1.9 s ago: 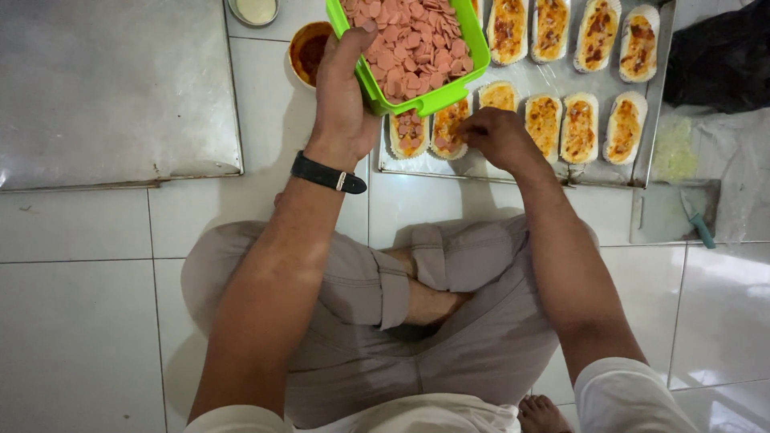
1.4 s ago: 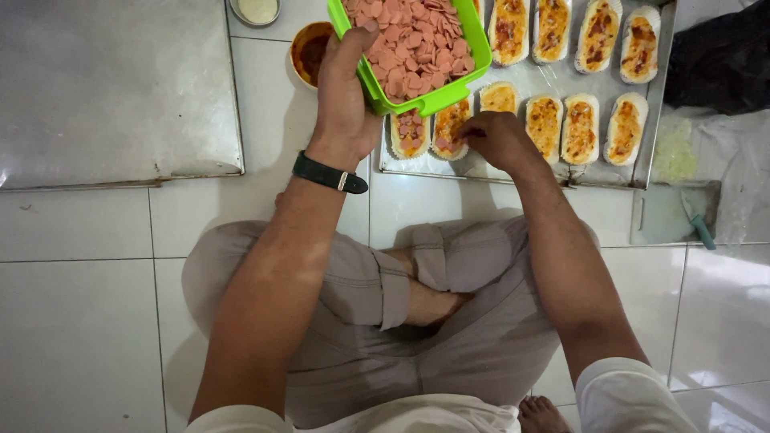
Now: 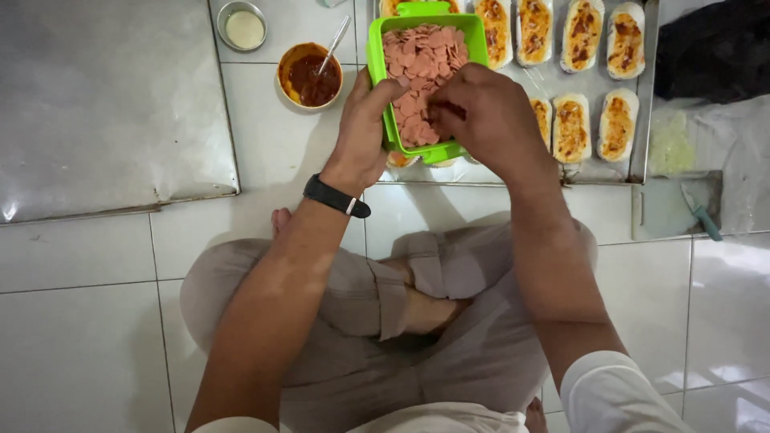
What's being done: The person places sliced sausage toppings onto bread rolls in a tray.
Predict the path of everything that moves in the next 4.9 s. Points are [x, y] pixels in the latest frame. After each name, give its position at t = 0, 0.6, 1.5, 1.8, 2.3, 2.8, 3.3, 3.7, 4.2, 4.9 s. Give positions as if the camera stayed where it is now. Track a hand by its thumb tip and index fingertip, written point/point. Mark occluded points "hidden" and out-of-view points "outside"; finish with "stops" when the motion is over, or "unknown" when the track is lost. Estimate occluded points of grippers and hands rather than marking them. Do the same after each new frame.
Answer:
green container of sausage slices: [426, 79] [421, 80] [400, 64] [397, 56] [398, 48] stops
pinch of pink sausage slices: [428, 111] [468, 82] [488, 114] [450, 129] [446, 138] [451, 136] [452, 134] [448, 138] [451, 127] [439, 139]
left hand: [396, 86]/[400, 65] [385, 77]/[392, 65] [362, 70]/[367, 53] [358, 61]/[370, 44] [356, 55]/[374, 39] [355, 54]/[375, 36] [359, 51]/[376, 32] [360, 53]/[372, 38] stops
right hand: [436, 116]/[437, 100] [477, 79]/[475, 67] [491, 103]/[488, 93] [453, 138]/[451, 129] [457, 141]/[449, 134] [460, 143]/[452, 136] [457, 142]/[450, 136] [456, 141]/[448, 135] [452, 134]/[453, 127] [443, 140]/[440, 133]

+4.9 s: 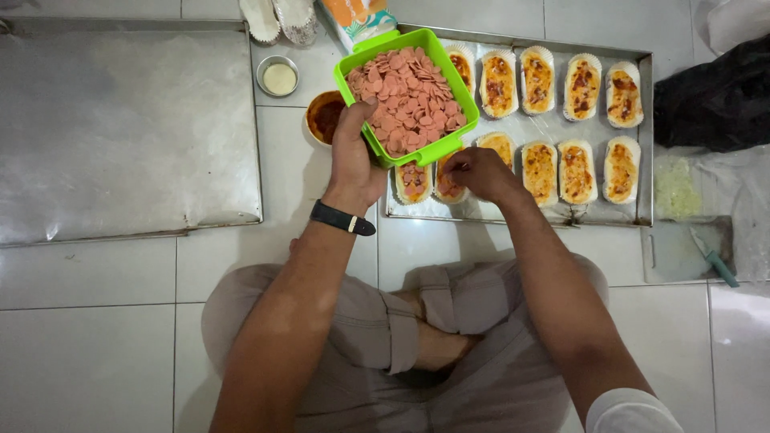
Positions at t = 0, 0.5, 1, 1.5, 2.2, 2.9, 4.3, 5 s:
green container of sausage slices: [407, 99] [408, 97] [409, 97] [411, 98] [411, 97] [411, 97] [412, 96] [427, 104]
left hand: [368, 103]/[377, 94] [369, 104]/[379, 89] [370, 105]/[378, 91] [372, 105]/[382, 90] [373, 104]/[383, 90] [375, 104]/[385, 86] [376, 104]/[386, 89] [389, 109]/[394, 95]
right hand: [451, 176]/[448, 170] [451, 179]/[448, 173] [455, 174]/[457, 169] [448, 170]/[455, 166] [462, 172]/[461, 163] [445, 171]/[450, 161] [453, 179]/[459, 170] [513, 101]/[512, 89]

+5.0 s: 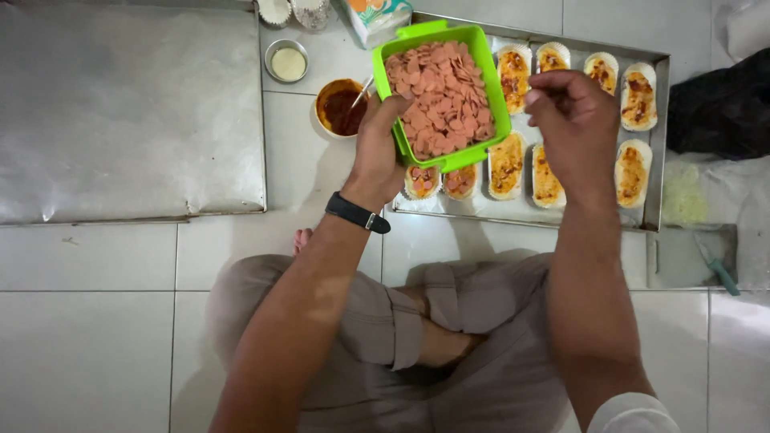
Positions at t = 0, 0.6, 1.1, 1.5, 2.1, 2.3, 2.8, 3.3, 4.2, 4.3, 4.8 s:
green container of sausage slices: [442, 96] [462, 121] [432, 96] [427, 94] [431, 96] [436, 104] [451, 127] [455, 128] [411, 82] stops
pinch of pink sausage slices: hidden [442, 139] [508, 150] [463, 166] [455, 172] hidden hidden hidden hidden hidden hidden
pinch of pink sausage slices: hidden hidden hidden hidden hidden hidden hidden [463, 140] [504, 130] [495, 134] [467, 139]
left hand: [403, 100]/[408, 85] [425, 112]/[437, 99] [395, 97]/[402, 79] [389, 95]/[400, 80] [392, 99]/[400, 81] [398, 106]/[404, 96] [421, 126]/[429, 104] [426, 125]/[433, 106] [372, 89]/[392, 72] [372, 86]/[390, 69] [375, 87]/[397, 71]
right hand: [530, 98]/[529, 86] [447, 153]/[445, 138] [512, 154]/[509, 144] [462, 168]/[464, 164] [473, 158]/[481, 151] [508, 118]/[506, 116] [469, 148]/[467, 120] [470, 153]/[471, 137] [516, 128]/[511, 114] [505, 131]/[497, 121] [470, 129]/[470, 127]

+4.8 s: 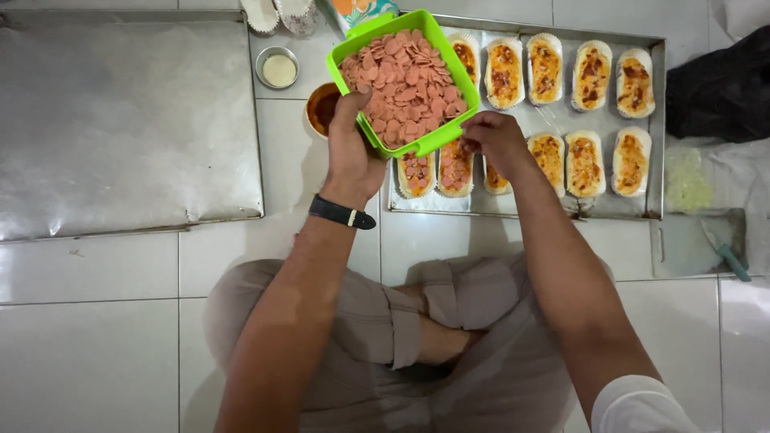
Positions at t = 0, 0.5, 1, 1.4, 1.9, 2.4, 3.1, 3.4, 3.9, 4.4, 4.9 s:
pinch of pink sausage slices: [463, 138] hidden hidden hidden [474, 133] [474, 134] [478, 133] [476, 139] [476, 142] [471, 146] [469, 147]
right hand: [466, 129]/[466, 126] [455, 133]/[460, 124] [453, 125]/[455, 111] [473, 124]/[478, 117] [473, 133]/[470, 127] [472, 132]/[469, 126] [481, 131]/[480, 129] [481, 138]/[475, 135] [478, 144]/[476, 138] [471, 146]/[474, 131] [469, 148]/[472, 130]

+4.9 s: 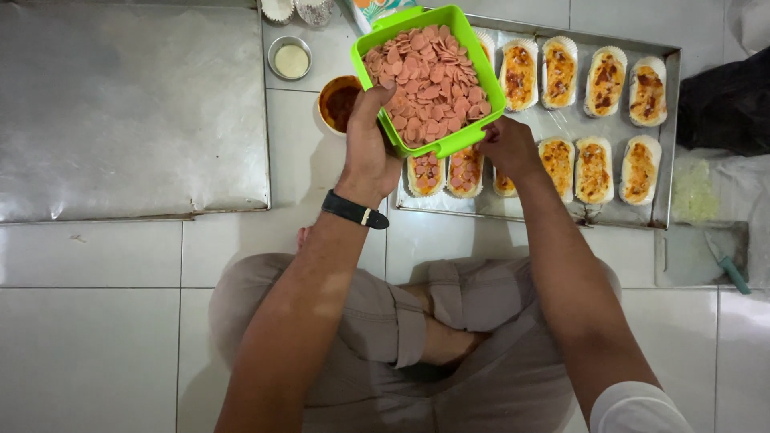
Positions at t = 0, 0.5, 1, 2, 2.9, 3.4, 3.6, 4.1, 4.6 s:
green container of sausage slices: [428, 81] [435, 89] [453, 112] [424, 83] [433, 82] [444, 99] [450, 109] [455, 113] [459, 119]
left hand: [386, 90]/[396, 77] [393, 94]/[404, 77] [418, 110]/[427, 90] [385, 88]/[398, 68] [390, 86]/[402, 69] [407, 101]/[412, 82] [417, 109]/[423, 93] [422, 114]/[428, 97] [427, 120]/[433, 97]
right hand: [477, 146]/[482, 128] [527, 97]/[524, 86] [456, 150]/[455, 130] [474, 143]/[480, 123] [476, 133]/[477, 116] [552, 89]/[545, 84] [500, 116]/[499, 105] [476, 141]/[472, 122] [470, 134]/[468, 119]

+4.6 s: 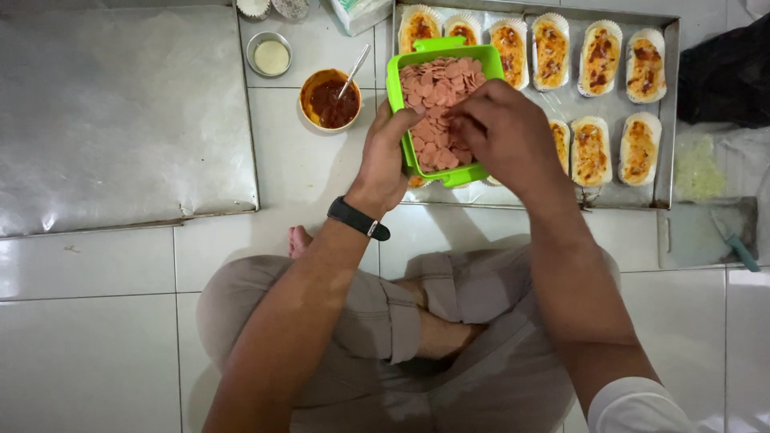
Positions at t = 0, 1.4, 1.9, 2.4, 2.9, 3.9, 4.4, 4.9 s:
green container of sausage slices: [448, 111] [412, 74] [417, 75] [466, 97] [467, 109] [427, 77] [423, 63] [420, 60]
pinch of pink sausage slices: [446, 118] [465, 140] [460, 146] hidden hidden hidden hidden hidden
pinch of pink sausage slices: hidden hidden hidden hidden [476, 118] [528, 115] [516, 116] [514, 120]
left hand: [415, 113]/[420, 88] [369, 79]/[381, 64] [376, 79]/[386, 63] [429, 98]/[435, 83] [433, 107]/[441, 96] [387, 85]/[408, 67] [377, 73]/[404, 48] [375, 73]/[399, 47]
right hand: [459, 127]/[457, 110] [464, 142]/[472, 143] [479, 131]/[486, 128] [497, 122]/[502, 94] [488, 130]/[491, 112] [538, 106]/[532, 102] [521, 115]/[515, 108] [519, 114]/[517, 110]

